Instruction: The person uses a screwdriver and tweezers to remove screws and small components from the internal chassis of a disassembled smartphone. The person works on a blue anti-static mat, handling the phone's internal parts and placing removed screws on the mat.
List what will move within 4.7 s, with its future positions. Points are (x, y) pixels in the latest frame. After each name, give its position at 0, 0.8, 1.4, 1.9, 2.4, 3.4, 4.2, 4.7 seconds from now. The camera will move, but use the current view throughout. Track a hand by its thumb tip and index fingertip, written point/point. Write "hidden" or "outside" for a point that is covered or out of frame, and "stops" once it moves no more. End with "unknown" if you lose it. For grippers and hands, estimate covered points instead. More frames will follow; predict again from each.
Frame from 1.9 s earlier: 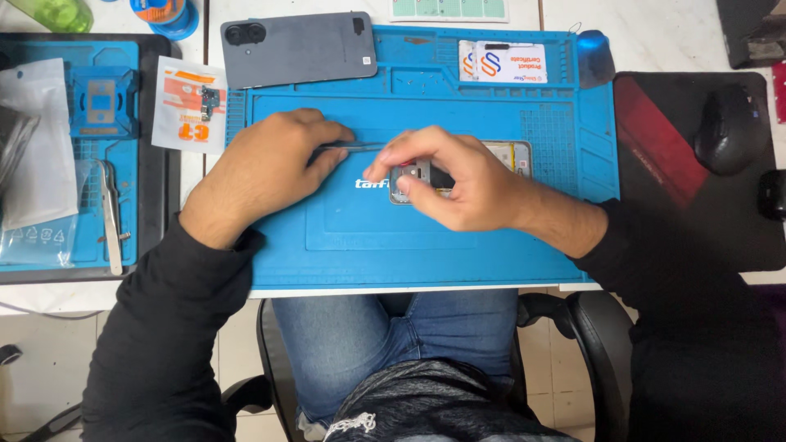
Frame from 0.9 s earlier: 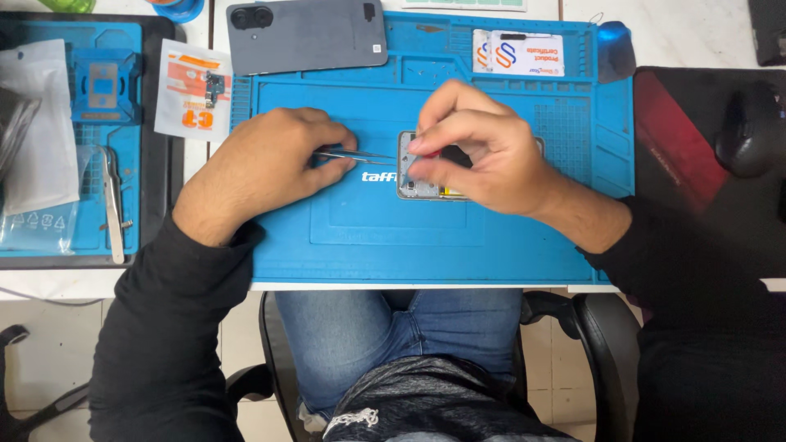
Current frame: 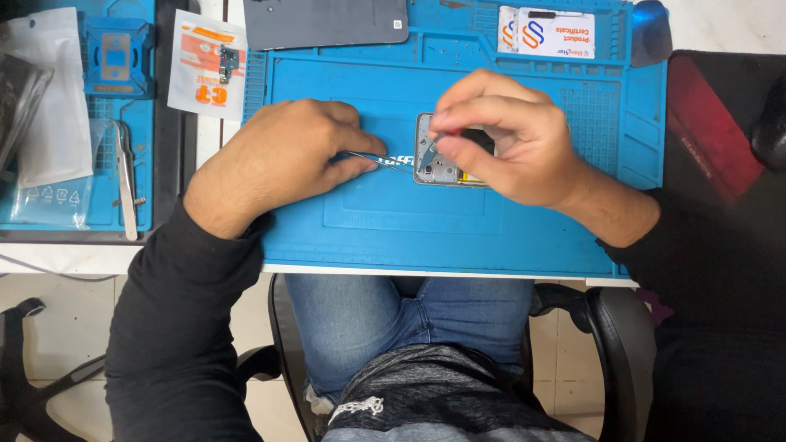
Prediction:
silver screwdriver with red cap: (432, 147) (433, 152) (436, 145) (427, 143) (454, 123) (542, 48) (533, 46) (457, 126)
straight metal tweezers: (359, 156) (371, 158) (380, 160) (366, 153) (359, 147) (398, 58) (411, 39) (377, 76)
left hand: (372, 167)/(382, 156) (377, 164)/(385, 157) (374, 164)/(380, 157) (373, 165)/(379, 157) (372, 160)/(380, 151) (390, 65)/(389, 55) (376, 62)/(413, 20) (368, 82)/(376, 68)
right hand: (443, 149)/(435, 123) (444, 158)/(436, 136) (445, 152)/(434, 130) (428, 158)/(422, 109) (447, 143)/(458, 72) (535, 47)/outside (520, 53)/outside (450, 144)/(471, 71)

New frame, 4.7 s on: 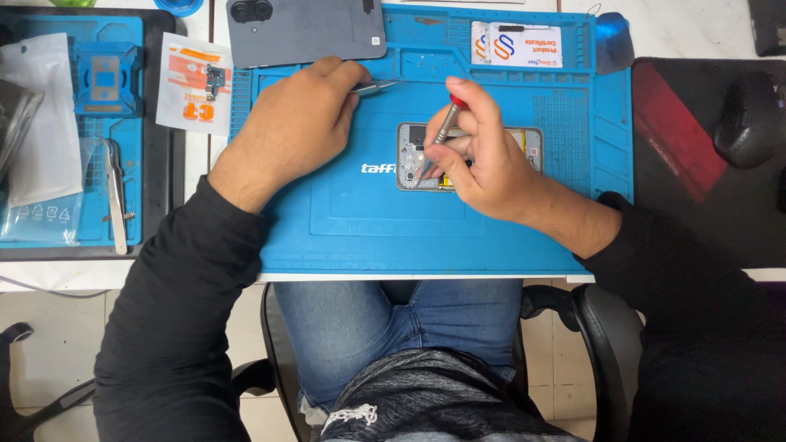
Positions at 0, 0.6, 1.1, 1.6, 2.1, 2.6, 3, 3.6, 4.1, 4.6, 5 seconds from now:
silver screwdriver with red cap: (441, 135) (429, 174) (425, 180) (427, 173) (428, 170) (433, 169) (434, 168) (436, 170) (433, 160) (498, 68) (439, 151)
straight metal tweezers: (361, 90) (349, 107) (353, 110) (358, 117) (356, 121) (352, 132) (358, 174) (361, 173) (357, 172) stops
left hand: (352, 95)/(359, 82) (341, 111)/(352, 98) (345, 115)/(353, 101) (353, 122)/(361, 109) (348, 126)/(359, 112) (355, 142)/(365, 124) (369, 189)/(382, 173) stops
right hand: (435, 153)/(451, 81) (417, 184)/(415, 162) (423, 194)/(417, 172) (431, 184)/(425, 160) (423, 187)/(419, 165) (434, 182)/(433, 157) (444, 172)/(436, 155) (450, 176)/(442, 156) (430, 174)/(432, 124) (493, 79)/(533, 10) (440, 165)/(447, 107)

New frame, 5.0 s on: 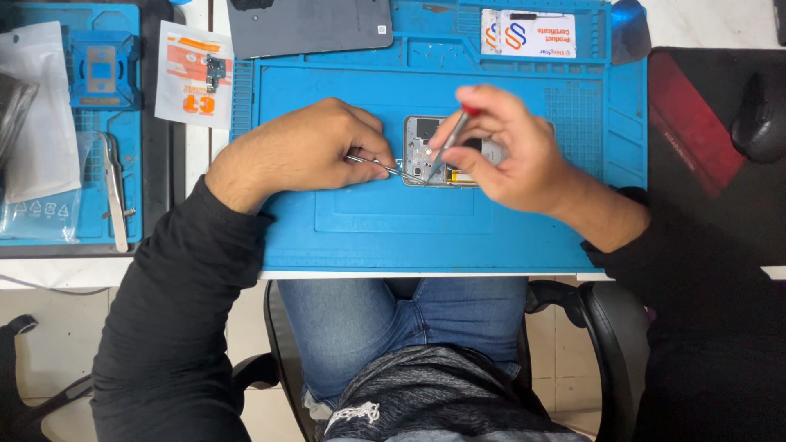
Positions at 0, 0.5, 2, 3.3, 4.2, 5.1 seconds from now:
silver screwdriver with red cap: (451, 140) (451, 138) (528, 39) (526, 61) (532, 103) (510, 119)
straight metal tweezers: (360, 158) (360, 158) (388, 74) (365, 115) (360, 117) (422, 145)
opened smartphone chassis: (479, 151) (479, 151) (479, 151) (479, 151) (457, 167) (411, 184)
left hand: (380, 178)/(389, 167) (380, 177)/(389, 166) (383, 80)/(382, 71) (378, 122)/(386, 104) (370, 127)/(375, 110) (399, 156)/(417, 138)
right hand: (451, 155)/(460, 93) (449, 151)/(458, 89) (523, 39)/outside (518, 72)/outside (512, 217)/(505, 134) (488, 133)/(545, 62)

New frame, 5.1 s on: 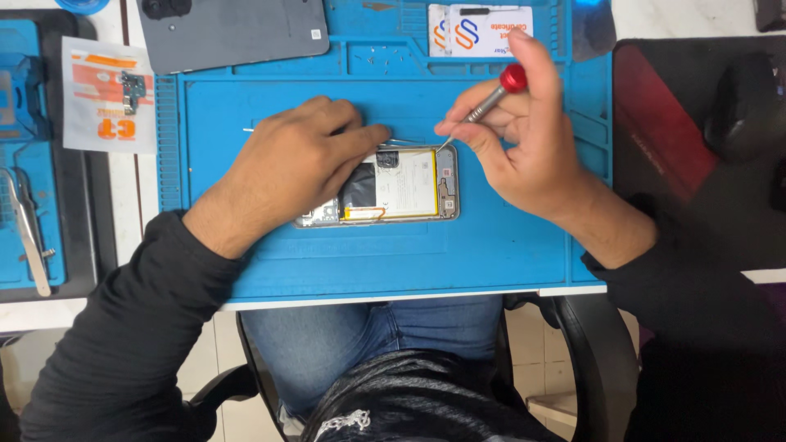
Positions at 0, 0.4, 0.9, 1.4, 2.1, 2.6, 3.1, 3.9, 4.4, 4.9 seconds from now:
silver screwdriver with red cap: (480, 110) (481, 108) (467, 107) (469, 116) (468, 124) (470, 122) (471, 127) (469, 128) (464, 127) (463, 132)
straight metal tweezers: (391, 141) (392, 140) (406, 145) (411, 143) stops
left hand: (367, 153)/(385, 134) (366, 153)/(384, 132) (387, 156)/(407, 138) (393, 155)/(412, 137) (389, 161)/(408, 141) stops
right hand: (459, 125)/(512, 49) (462, 124)/(501, 53) (455, 123)/(462, 65) (474, 123)/(468, 77) (469, 127)/(465, 92) (472, 132)/(472, 92) (479, 127)/(475, 99) (475, 132)/(471, 99) (471, 129)/(469, 94) (461, 141)/(467, 109)

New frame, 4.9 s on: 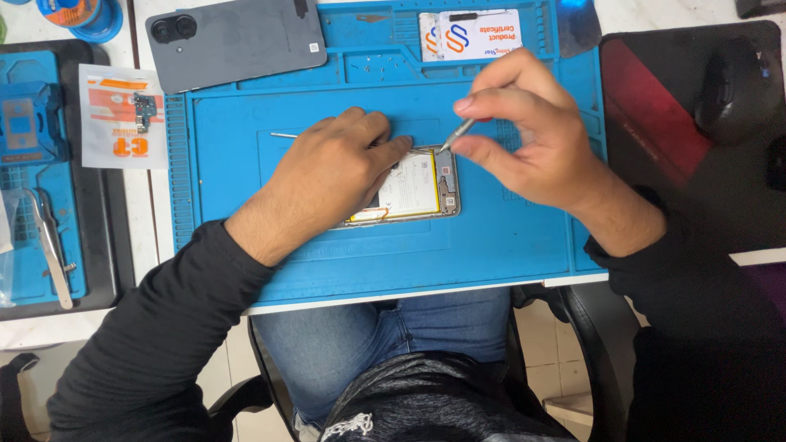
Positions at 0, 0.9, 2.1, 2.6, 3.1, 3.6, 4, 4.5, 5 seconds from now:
silver screwdriver with red cap: (463, 126) (467, 116) (467, 120) (500, 82) (493, 117) (509, 110) (493, 104) (486, 93) (475, 100)
straight metal tweezers: (414, 147) (414, 148) (414, 150) (395, 117) (353, 76) (341, 81) (335, 74) (237, 141) (230, 133)
left hand: (393, 163)/(407, 143) (393, 165)/(407, 147) (392, 164)/(408, 148) (374, 128)/(390, 112) (341, 84)/(348, 69) (343, 98)/(382, 67) (339, 95)/(387, 55) (340, 94)/(354, 64) (345, 85)/(346, 76)
right hand: (462, 136)/(465, 104) (467, 121)/(471, 72) (476, 119)/(472, 81) (499, 76)/(510, 6) (492, 113)/(485, 51) (509, 109)/(513, 38) (493, 103)/(519, 26) (481, 95)/(501, 32) (473, 100)/(484, 42)

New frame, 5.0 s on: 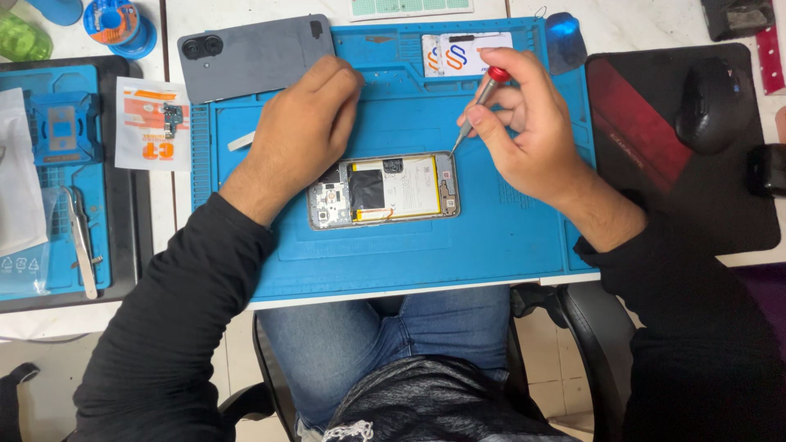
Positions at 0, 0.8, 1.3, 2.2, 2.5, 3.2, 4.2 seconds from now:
silver screwdriver with red cap: (475, 112) (461, 134) (465, 132) (468, 129) (465, 125) (465, 130) (462, 135)
straight metal tweezers: (248, 140) (240, 141) (262, 119) (260, 132) (254, 145) (358, 123) (311, 147)
left hand: (355, 98)/(356, 90) (358, 93)/(344, 91) (348, 109)/(356, 87) (359, 120)/(370, 100) (363, 122)/(373, 103) (367, 129)/(371, 106) (396, 175)/(418, 156)
right hand: (473, 112)/(482, 60) (465, 144)/(460, 114) (466, 137)/(462, 105) (463, 131)/(461, 90) (458, 133)/(458, 98) (471, 132)/(464, 107) (469, 130)/(458, 114)

